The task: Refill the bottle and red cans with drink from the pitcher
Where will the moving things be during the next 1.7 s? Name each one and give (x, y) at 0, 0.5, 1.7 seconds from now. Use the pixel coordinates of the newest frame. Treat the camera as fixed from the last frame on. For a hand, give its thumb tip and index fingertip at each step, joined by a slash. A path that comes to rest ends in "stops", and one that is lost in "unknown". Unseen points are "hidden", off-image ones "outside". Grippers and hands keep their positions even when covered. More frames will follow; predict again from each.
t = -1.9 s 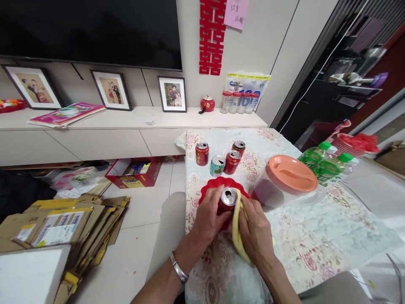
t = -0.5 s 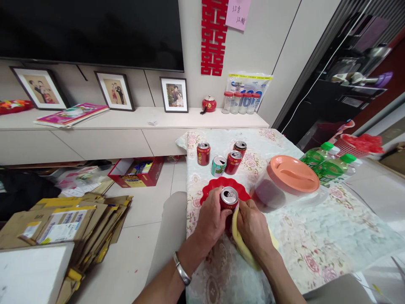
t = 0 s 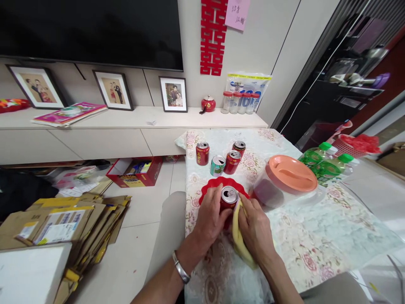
yellow cloth: (238, 234) (238, 240) (271, 256)
right hand: (242, 207)/(237, 196) (241, 214)/(233, 211) (272, 219)/(258, 213)

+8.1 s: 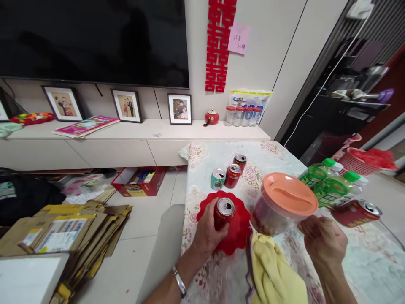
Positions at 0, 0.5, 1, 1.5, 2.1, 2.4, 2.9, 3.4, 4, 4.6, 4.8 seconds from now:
clear pitcher with orange lid: (282, 205) (290, 218) (281, 217) (273, 217) (270, 215) stops
left hand: (223, 223)/(218, 200) (228, 225)/(222, 201) (230, 225)/(223, 200) (232, 225)/(223, 200) (232, 226)/(225, 200) stops
right hand: (315, 214)/(321, 235) (331, 222)/(337, 241) unknown

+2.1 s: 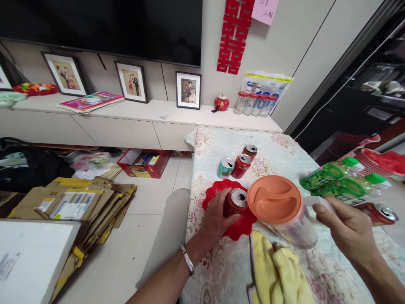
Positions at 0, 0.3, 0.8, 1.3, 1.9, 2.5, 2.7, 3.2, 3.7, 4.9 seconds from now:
right hand: (312, 204)/(322, 219) (310, 203)/(321, 218) (309, 204)/(320, 215) (309, 204)/(319, 212) (307, 203)/(318, 209) (306, 202)/(320, 211) (307, 201)/(320, 209) (305, 202)/(320, 209) (304, 201)/(317, 206) (301, 200)/(317, 204)

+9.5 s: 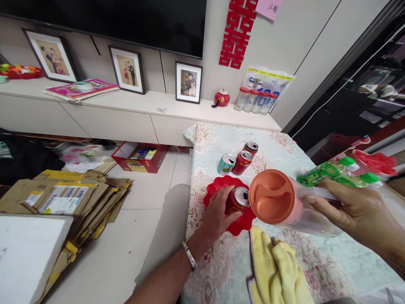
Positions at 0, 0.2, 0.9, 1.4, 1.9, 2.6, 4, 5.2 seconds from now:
right hand: (307, 199)/(321, 204) (306, 198)/(323, 205) (305, 198)/(320, 204) (308, 198)/(326, 208) stops

